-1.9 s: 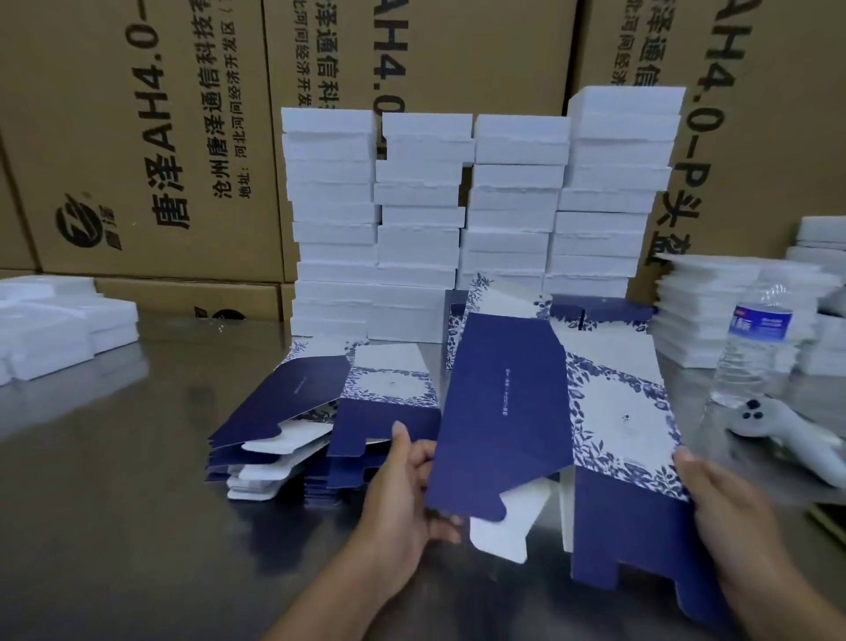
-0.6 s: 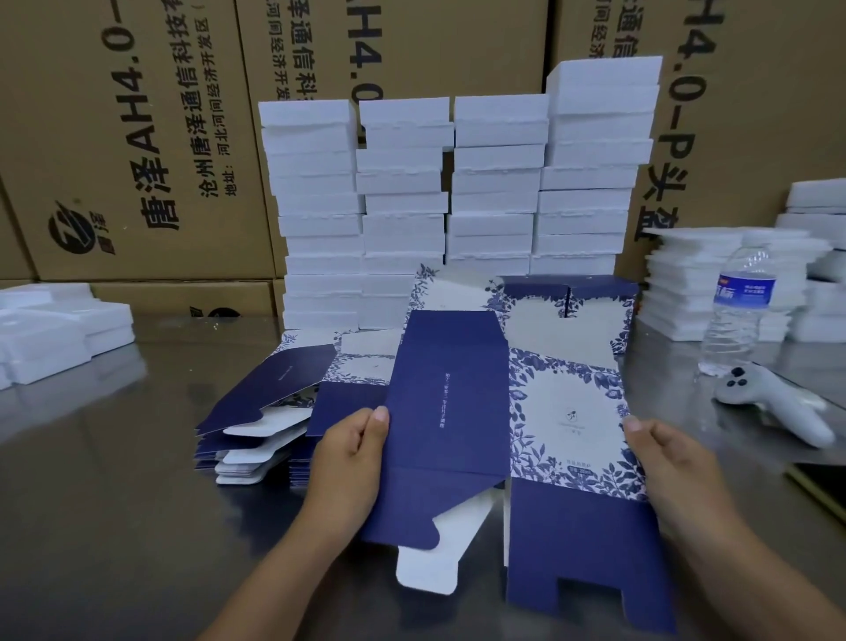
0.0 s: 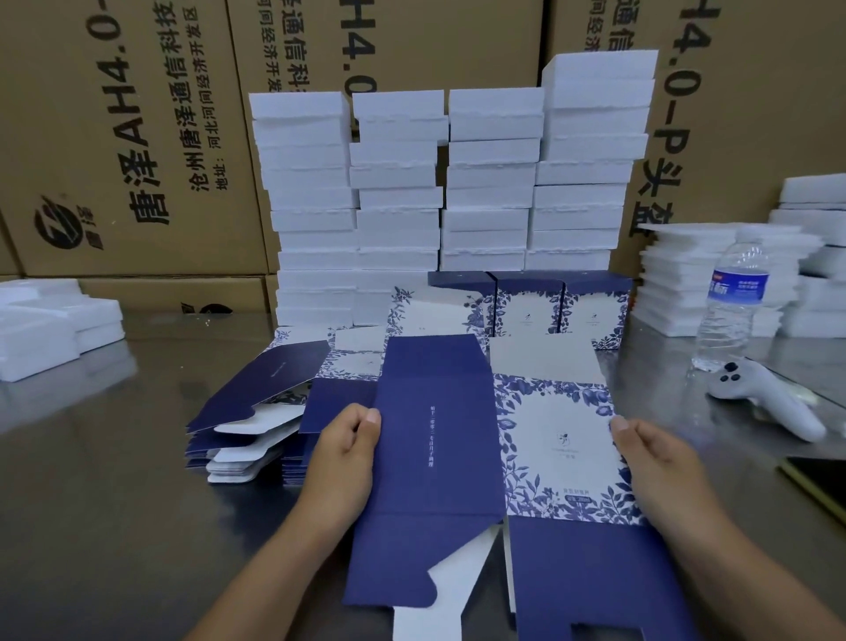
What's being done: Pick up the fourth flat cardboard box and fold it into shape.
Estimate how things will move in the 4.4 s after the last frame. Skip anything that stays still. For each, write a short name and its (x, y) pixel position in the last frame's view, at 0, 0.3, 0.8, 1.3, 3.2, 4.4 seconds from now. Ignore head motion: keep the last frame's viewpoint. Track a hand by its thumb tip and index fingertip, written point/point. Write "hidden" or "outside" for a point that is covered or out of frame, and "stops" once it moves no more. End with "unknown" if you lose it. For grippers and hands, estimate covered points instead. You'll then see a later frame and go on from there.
navy and white floral cardboard box: (500, 456) (497, 459) (504, 474) (514, 497) (510, 486) (516, 474)
left hand: (376, 405)/(376, 441) (363, 401)/(371, 434) (372, 398)/(368, 440) (382, 402)/(396, 441) (436, 434)/(369, 346) (383, 394)/(404, 428)
right hand: (608, 418)/(599, 453) (598, 422)/(583, 452) (605, 417)/(598, 450) (616, 413)/(602, 445) (635, 392)/(582, 410) (612, 413)/(592, 437)

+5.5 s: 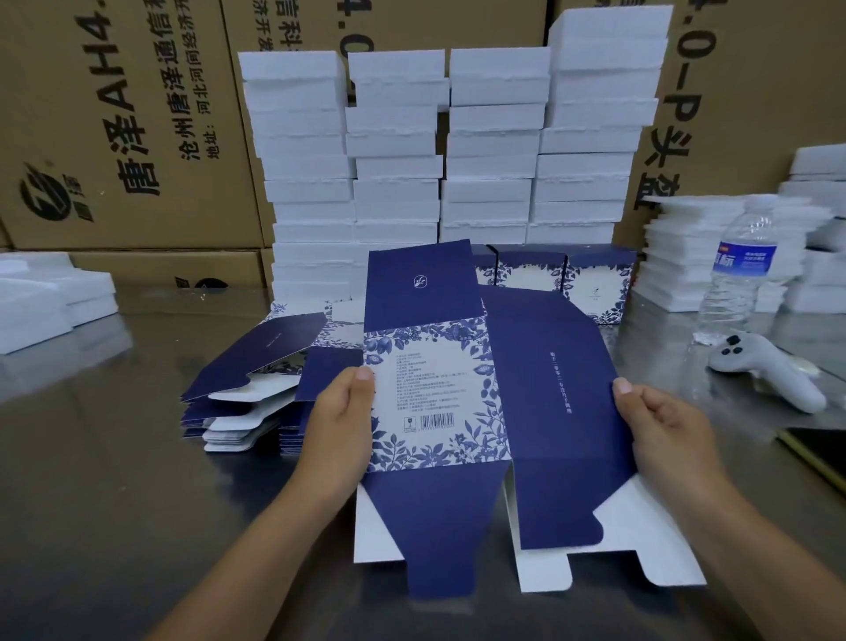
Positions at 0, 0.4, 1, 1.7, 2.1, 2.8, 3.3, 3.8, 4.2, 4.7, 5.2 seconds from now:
navy and white floral cardboard box: (500, 403) (483, 399) (499, 382) (495, 370) (485, 383) (516, 388) (496, 378) (496, 382) (495, 375) (498, 363) (511, 368)
left hand: (362, 363)/(380, 389) (352, 359)/(373, 388) (371, 370)/(386, 399) (372, 369)/(393, 405) (382, 363)/(406, 376) (434, 466)/(457, 357) (462, 441)/(427, 345) (433, 393)/(440, 401) (428, 397)/(439, 407) (446, 401)/(432, 388) (457, 423)/(439, 402)
right hand: (613, 376)/(597, 411) (598, 389)/(576, 427) (608, 383)/(580, 414) (599, 385)/(574, 424) (588, 399)/(600, 452) (566, 409)/(536, 390) (576, 389)/(554, 434) (547, 400)/(557, 431) (531, 420)/(559, 468) (554, 404)/(549, 447) (526, 421)/(525, 460)

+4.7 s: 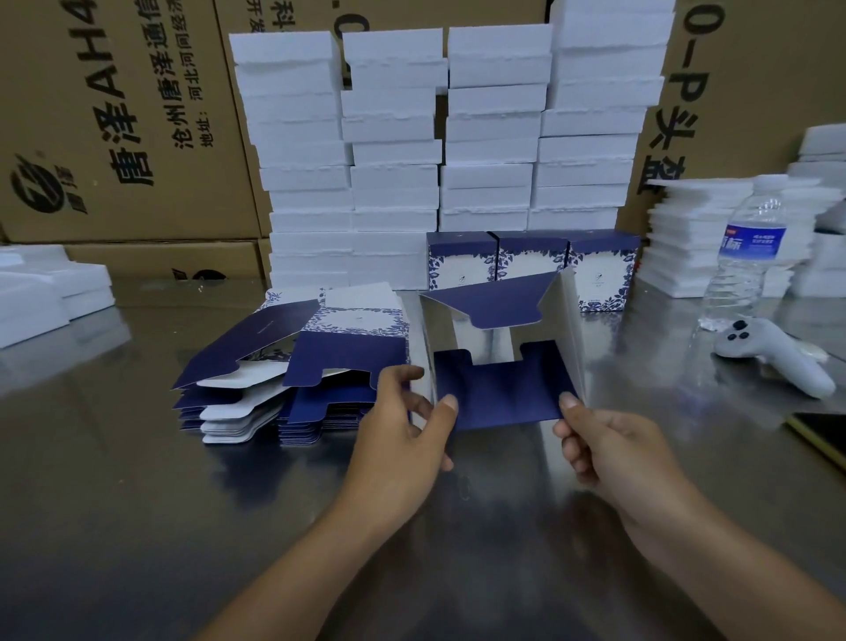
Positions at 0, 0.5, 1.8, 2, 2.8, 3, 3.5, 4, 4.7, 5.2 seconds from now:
navy and white floral cardboard box: (500, 350) (513, 355) (505, 363) (507, 366) (495, 357) (495, 356) (494, 370) (485, 379) (499, 391) (502, 390)
left hand: (447, 390)/(433, 377) (459, 412)/(440, 391) (507, 440)/(512, 465) (508, 441)/(515, 466) (469, 413)/(470, 447) (457, 396)/(463, 447) (440, 398)/(421, 402) (481, 387)/(423, 299) (483, 390)/(456, 361) (471, 384)/(457, 366)
right hand: (557, 392)/(553, 435) (529, 409)/(528, 449) (491, 427)/(513, 475) (493, 435)/(515, 472) (530, 405)/(558, 445) (533, 406)/(561, 445) (541, 402)/(571, 335) (532, 439)/(544, 332) (556, 373)/(572, 421) (549, 401)/(586, 434)

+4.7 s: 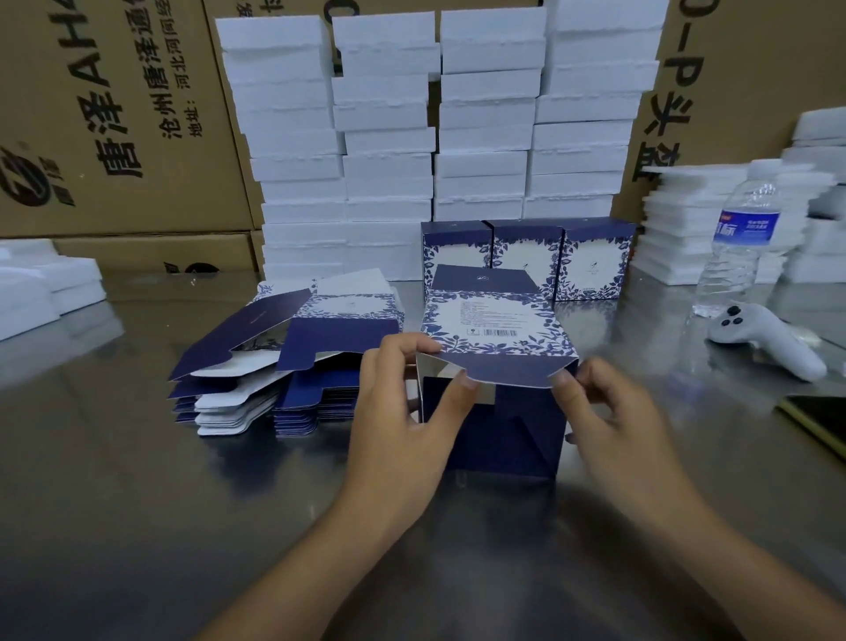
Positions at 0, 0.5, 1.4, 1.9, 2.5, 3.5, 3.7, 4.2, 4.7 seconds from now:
navy and white floral cardboard box: (494, 377) (497, 376) (480, 369) (465, 366) (496, 375) (518, 392) stops
left hand: (479, 375)/(452, 348) (466, 370)/(452, 353) (440, 350)/(434, 341) (403, 333)/(406, 341) (446, 355)/(445, 342) (461, 389)/(423, 429) (455, 380)/(414, 427) (466, 392)/(421, 428) (471, 401)/(423, 436)
right hand: (551, 359)/(567, 406) (544, 386)/(582, 419) (520, 424)/(555, 454) (506, 446)/(538, 461) (527, 386)/(555, 324) (598, 345)/(589, 370) (597, 349)/(580, 374) (591, 346)/(581, 370) (584, 349)/(577, 370)

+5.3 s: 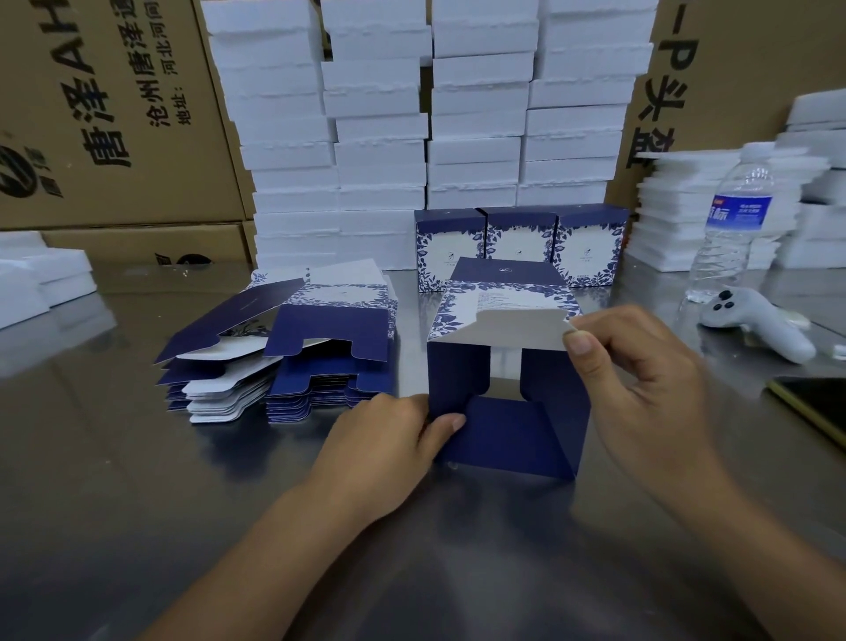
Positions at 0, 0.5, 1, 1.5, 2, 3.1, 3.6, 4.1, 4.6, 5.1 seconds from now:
navy and white floral cardboard box: (508, 367) (511, 365) (516, 362) (522, 361) (520, 361) (497, 384) (501, 381) (499, 380) (496, 377) (494, 375)
left hand: (463, 405)/(429, 433) (462, 427)/(431, 444) (460, 441)/(426, 453) (487, 452)/(437, 440) (474, 378)/(455, 299) (493, 366)/(498, 359) (481, 367)/(483, 359) (479, 368)/(470, 365) (469, 359)/(467, 364) (465, 355)/(464, 356)
right hand: (577, 325)/(567, 350) (580, 325)/(572, 347) (587, 319)/(586, 350) (634, 306)/(581, 335) (543, 350)/(558, 324) (514, 363)/(512, 363) (521, 357)/(521, 355) (529, 355)/(528, 341) (542, 345)/(531, 343) (560, 340)/(541, 332)

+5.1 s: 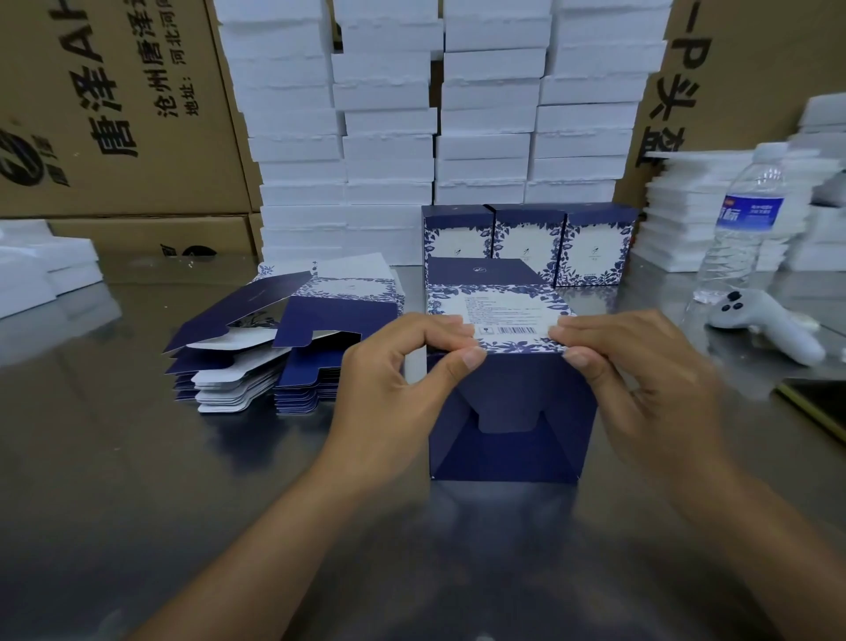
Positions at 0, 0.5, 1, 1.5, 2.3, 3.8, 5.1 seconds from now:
navy and white floral cardboard box: (508, 370) (509, 369) (507, 365) (505, 363) (516, 356) (469, 317) (519, 270)
left hand: (480, 349)/(479, 350) (467, 351)/(466, 350) (451, 336)/(459, 347) (449, 330)/(446, 309) (485, 367)/(445, 269) (357, 319)/(410, 332) (548, 410)/(404, 227)
right hand: (575, 336)/(554, 328) (574, 339)/(567, 320) (588, 323)/(563, 317) (529, 370)/(553, 321) (523, 375)/(571, 302) (608, 309)/(545, 320) (513, 385)/(506, 389)

